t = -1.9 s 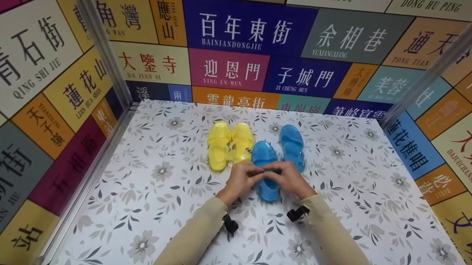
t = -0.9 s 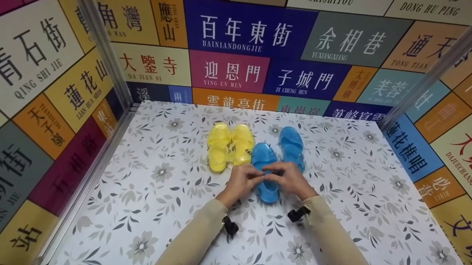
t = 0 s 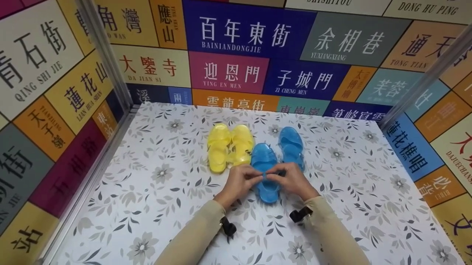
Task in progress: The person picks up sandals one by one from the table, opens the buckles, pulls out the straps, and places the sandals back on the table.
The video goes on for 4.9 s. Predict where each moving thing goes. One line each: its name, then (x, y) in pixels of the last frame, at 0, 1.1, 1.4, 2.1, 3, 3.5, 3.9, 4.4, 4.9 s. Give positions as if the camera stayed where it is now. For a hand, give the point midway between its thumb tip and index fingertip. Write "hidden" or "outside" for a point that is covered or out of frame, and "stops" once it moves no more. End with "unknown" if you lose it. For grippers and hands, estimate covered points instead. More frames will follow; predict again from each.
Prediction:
right hand: (270, 172) (268, 173) (265, 173) (266, 174) (264, 175) stops

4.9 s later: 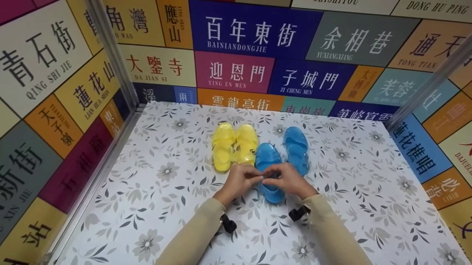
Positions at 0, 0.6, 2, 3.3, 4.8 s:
blue jelly sandal: (270, 172) (271, 172) (271, 172) (274, 160) (271, 149)
left hand: (268, 173) (266, 172) (271, 184) (275, 174) (273, 162)
right hand: (265, 175) (270, 175) (283, 180) (281, 178) (279, 165)

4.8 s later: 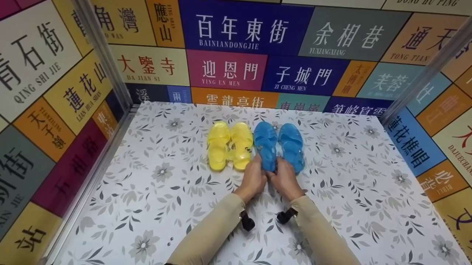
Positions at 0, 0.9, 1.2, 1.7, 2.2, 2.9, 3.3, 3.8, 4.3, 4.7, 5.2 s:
blue jelly sandal: (292, 148) (292, 148) (292, 148) (292, 148) (291, 148) (292, 148) (291, 149) (293, 154) (292, 161) (291, 164) (290, 170)
left hand: (268, 159) (266, 177) (281, 177) (293, 168) (293, 165) (289, 162) (292, 164) (293, 166) (291, 174) (290, 181) (290, 186)
right hand: (274, 162) (277, 166) (284, 170) (306, 165) (306, 162) (304, 161) (304, 162) (306, 168) (306, 175) (305, 180) (305, 187)

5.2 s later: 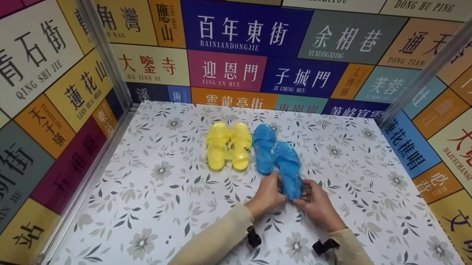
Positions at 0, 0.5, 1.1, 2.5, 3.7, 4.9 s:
left hand: (288, 186) (283, 173) (299, 179) stops
right hand: (303, 187) (305, 182) stops

